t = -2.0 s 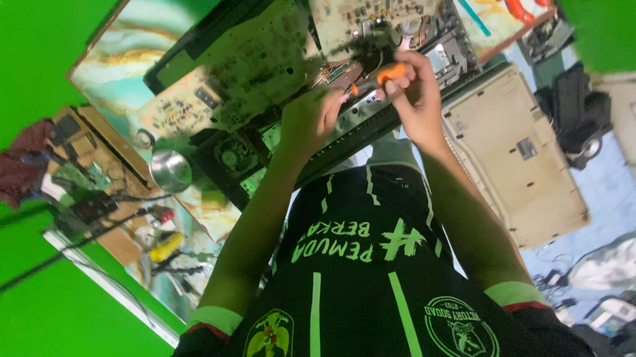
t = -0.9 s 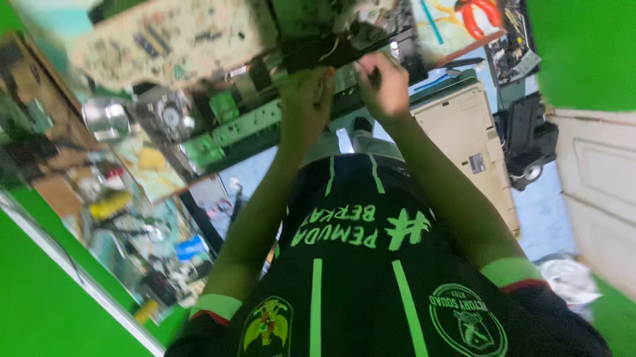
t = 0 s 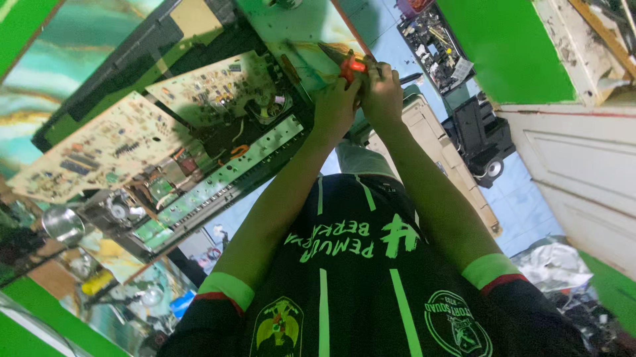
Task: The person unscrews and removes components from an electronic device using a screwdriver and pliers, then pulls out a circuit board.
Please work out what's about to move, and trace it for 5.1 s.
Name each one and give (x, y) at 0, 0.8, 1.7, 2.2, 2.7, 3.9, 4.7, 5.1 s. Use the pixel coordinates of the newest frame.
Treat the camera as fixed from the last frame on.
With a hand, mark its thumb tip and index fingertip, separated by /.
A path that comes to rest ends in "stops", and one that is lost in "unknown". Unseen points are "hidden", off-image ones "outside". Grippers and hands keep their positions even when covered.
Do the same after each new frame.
red-handled pliers: (350, 64) (312, 107) (240, 147) (245, 161) (246, 159) (244, 165) (243, 163) (248, 164)
left hand: (362, 99)/(363, 76) (325, 145)/(322, 121) (245, 157)/(243, 142) (243, 161)/(245, 151) (243, 158)/(247, 148) (236, 153)/(245, 153) stops
right hand: (359, 75)/(364, 48) (329, 113)/(330, 100) (241, 156)/(240, 143) (247, 158)/(248, 155) stops

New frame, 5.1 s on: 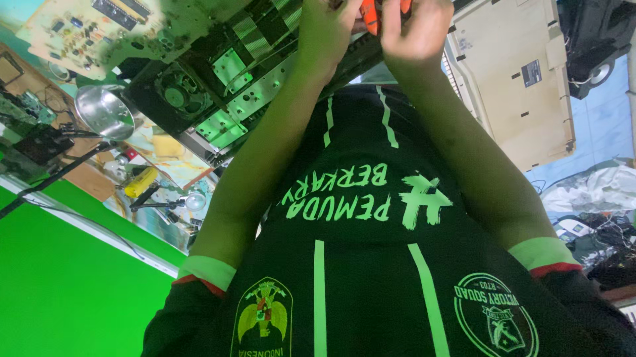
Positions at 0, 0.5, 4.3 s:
red-handled pliers: (382, 10) (376, 9) outside

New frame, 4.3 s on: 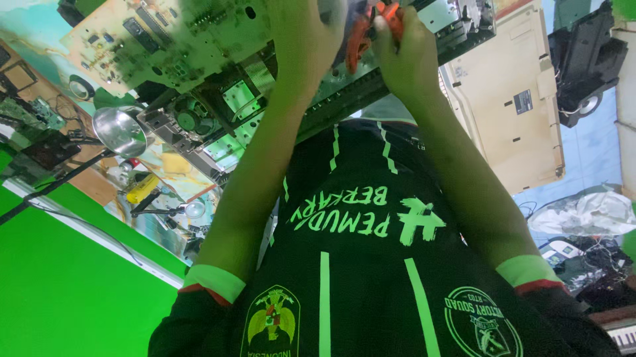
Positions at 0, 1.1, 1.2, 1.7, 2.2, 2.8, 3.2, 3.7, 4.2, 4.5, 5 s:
red-handled pliers: (376, 20) (377, 13) (378, 13) (376, 12) (375, 16) (376, 14) (378, 9) (379, 8) outside outside outside
left hand: outside (364, 19)/(362, 8) (365, 20)/(363, 12) (366, 20)/(359, 13) (367, 22)/(360, 13) (369, 24)/(361, 14) (370, 22)/(363, 11) (367, 22)/(361, 9) (352, 13)/outside (351, 14)/outside outside
right hand: (377, 22)/(388, 22) (359, 52)/(378, 15) (359, 51)/(380, 12) (356, 57)/(379, 6) (352, 50)/(377, 11) (351, 47)/(378, 9) (355, 41)/outside (357, 38)/(380, 8) (379, 27)/outside (400, 16)/outside outside

